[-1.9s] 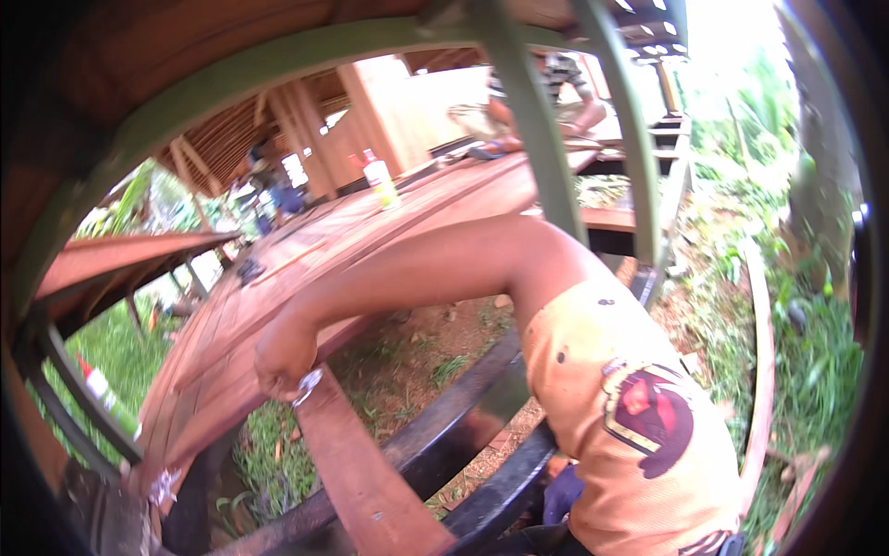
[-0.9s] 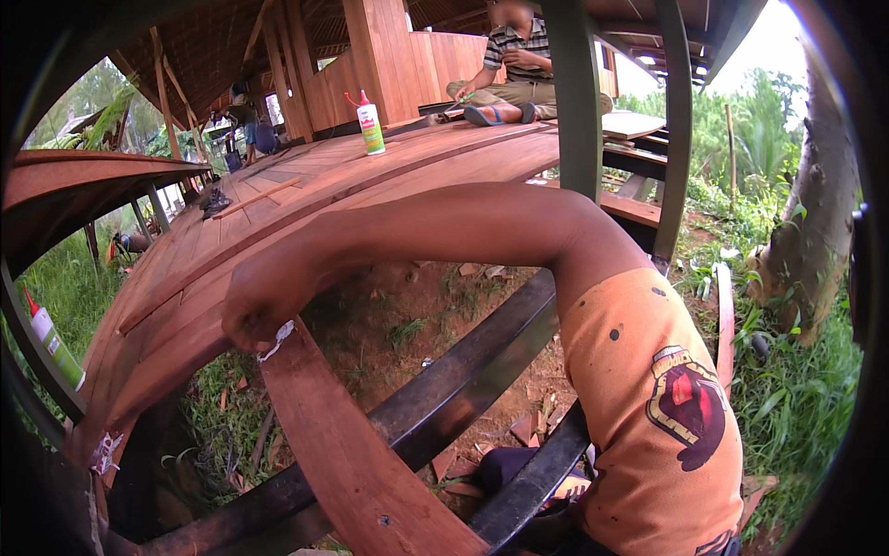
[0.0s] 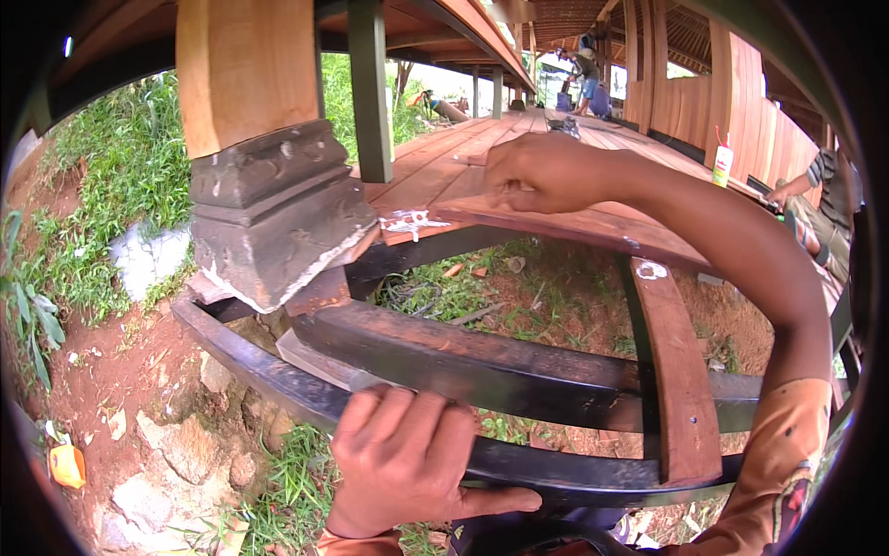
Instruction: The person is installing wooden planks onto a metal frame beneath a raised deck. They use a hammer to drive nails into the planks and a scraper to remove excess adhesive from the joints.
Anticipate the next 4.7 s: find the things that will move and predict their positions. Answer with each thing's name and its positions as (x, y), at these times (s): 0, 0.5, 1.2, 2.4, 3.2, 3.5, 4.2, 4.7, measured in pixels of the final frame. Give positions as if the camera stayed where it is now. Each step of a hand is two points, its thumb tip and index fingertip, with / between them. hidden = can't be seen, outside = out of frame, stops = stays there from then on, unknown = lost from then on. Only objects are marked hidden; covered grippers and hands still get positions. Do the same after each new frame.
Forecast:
small thin scraper: (471, 160) (417, 216) (414, 214) (419, 215) (418, 211) (416, 220) (406, 218) (414, 218)
left hand: (549, 487)/(456, 425) (534, 481)/(460, 446) (530, 481)/(464, 439) (537, 476)/(469, 427) (528, 470)/(471, 429) (529, 473)/(475, 431) (530, 475)/(469, 435) (532, 474)/(473, 429)
right hand: (508, 198)/(501, 195) (433, 219)/(422, 214) (426, 222)/(426, 219) (426, 218)/(427, 219) (427, 223)/(429, 223) (431, 226)/(431, 225) (422, 219)/(422, 217) (424, 221)/(425, 220)

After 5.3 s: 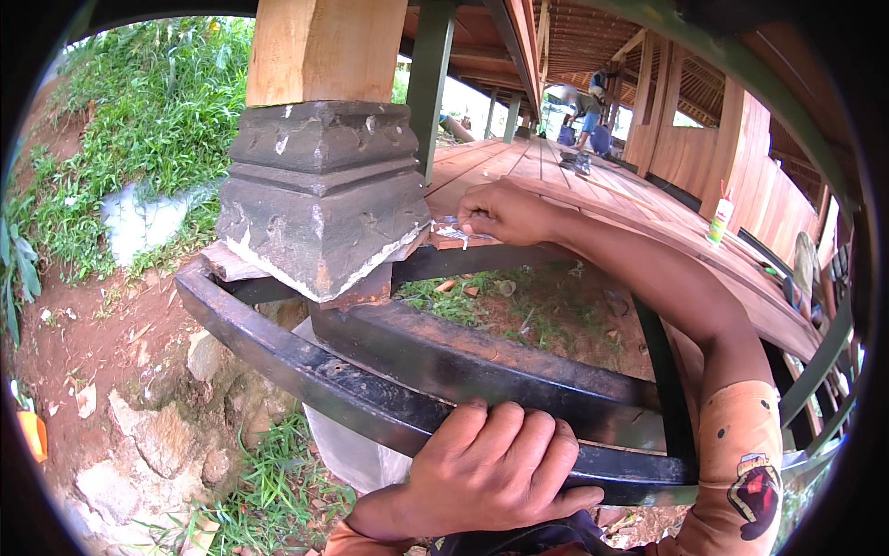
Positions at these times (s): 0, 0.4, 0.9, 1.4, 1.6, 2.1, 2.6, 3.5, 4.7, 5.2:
left hand: (595, 475)/(540, 444) (592, 473)/(542, 433) (593, 479)/(542, 439) (590, 480)/(540, 437) (587, 482)/(538, 437) (599, 478)/(546, 446) (588, 484)/(540, 438) (597, 483)/(539, 438) (620, 387)/(547, 339) (548, 408)/(491, 335)
right hand: (470, 228)/(469, 226) (471, 230)/(471, 228) (473, 231)/(472, 228) (471, 230)/(470, 227) (476, 238)/(475, 234) (468, 230)/(468, 226) (478, 239)/(477, 236) (490, 233)/(484, 229) outside outside

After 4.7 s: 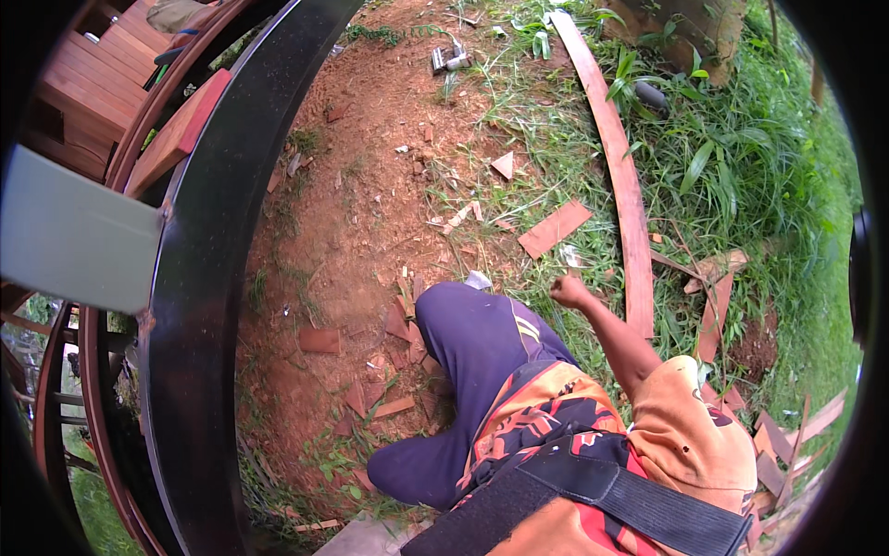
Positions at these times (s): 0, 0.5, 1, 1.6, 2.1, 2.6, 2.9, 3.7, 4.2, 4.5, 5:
hammer with dark handle: hidden hidden (483, 303) (636, 361) (735, 429) (758, 179) (759, 129) (707, 81) (718, 116) (762, 182) (696, 107)
left hand: outside outside outside (273, 535)/(286, 549) (424, 308)/(435, 349) (546, 21)/(542, 40) outside unknown
right hand: (549, 291)/(552, 287) (536, 327)/(543, 319) (505, 332)/(520, 323) (632, 363)/(635, 377) (736, 405)/(737, 418) (768, 185)/(774, 197) (764, 135)/(776, 152) (728, 92)/(726, 101) (730, 122)/(746, 136) (760, 183)/(770, 190) (724, 116)/(724, 125)

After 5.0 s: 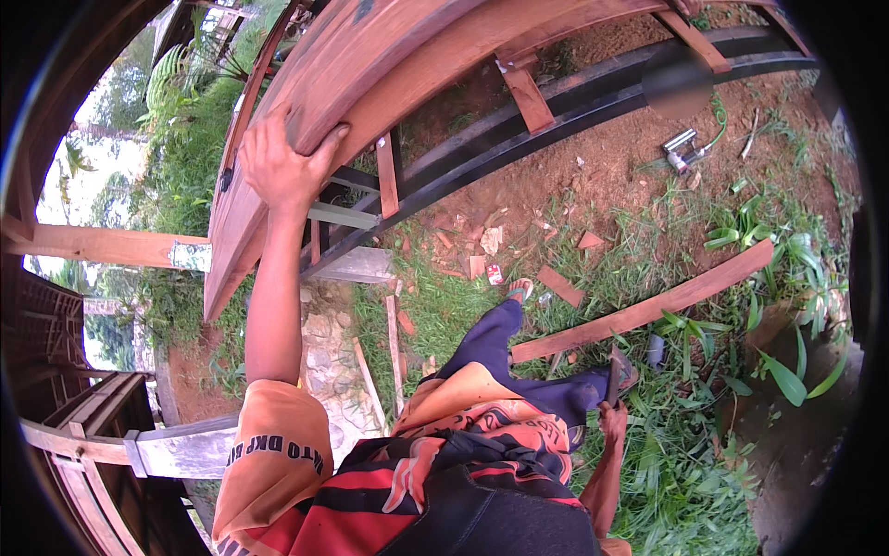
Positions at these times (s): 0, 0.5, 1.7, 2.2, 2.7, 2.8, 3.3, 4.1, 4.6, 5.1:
hammer with dark handle: (617, 381) (683, 260) (299, 141) hidden hidden hidden hidden hidden hidden hidden
long reddish plank with mitred end: (451, 27) (451, 27) (451, 27) (451, 27) (451, 27) (451, 27) (451, 27) (451, 27) (451, 27) (425, 31)
left hand: (341, 128)/(294, 104) (225, 216)/(205, 209) (251, 255)/(236, 254) unknown
right hand: (602, 403)/(603, 404) (621, 366)/(673, 302) (367, 151)/(365, 59) unknown

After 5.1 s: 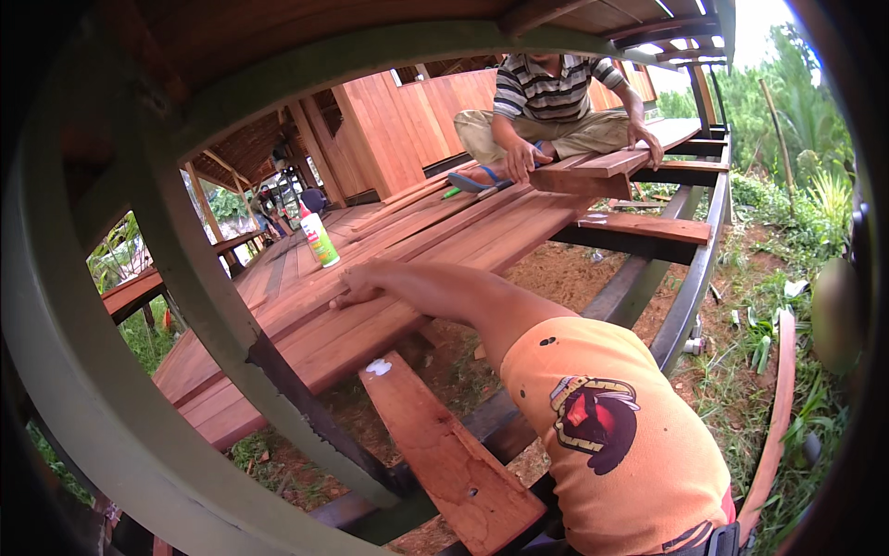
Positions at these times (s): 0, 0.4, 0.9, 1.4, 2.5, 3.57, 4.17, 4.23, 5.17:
long reddish plank with mitred end: (417, 242) (417, 238) (417, 236) (407, 245) (389, 207) (522, 154) (568, 150) (570, 156) (629, 194)
left hand: outside outside outside outside outside (295, 472)/(192, 413) (301, 322)/(291, 185) (321, 305)/(316, 167) unknown
right hand: (328, 304)/(335, 264) (323, 289)/(318, 241) (336, 291)/(342, 264) (353, 305)/(359, 271) (340, 244)/(326, 245) (491, 185)/(480, 181) (627, 143)/(617, 141) (636, 144)/(626, 142) (779, 229)/(777, 219)

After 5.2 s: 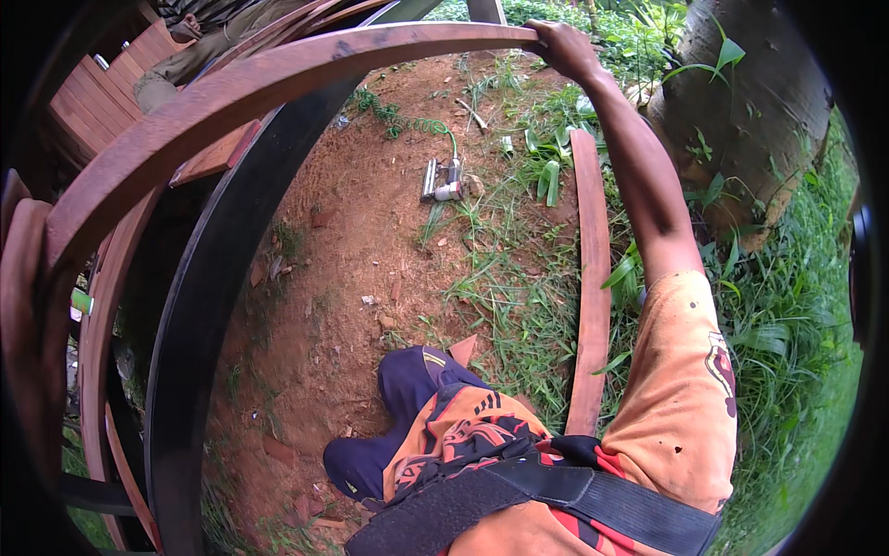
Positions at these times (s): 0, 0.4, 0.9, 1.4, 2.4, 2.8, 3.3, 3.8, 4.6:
long reddish plank with mitred end: (285, 72) (430, 282) (412, 386) (443, 264) (447, 330) stops
long reddish wooden plank: (594, 285) (594, 285) (594, 285) (594, 285) (604, 296) (620, 323) (418, 403) (365, 413) (396, 426)
right hand: (525, 42)/(523, 30) (539, 149)/(528, 138) (504, 242)/(468, 249) (433, 284)/(417, 294) (610, 401)/(606, 417) (650, 396)/(650, 412) (534, 368)/(566, 361) (438, 347)/(399, 303) (496, 299)/(449, 284)

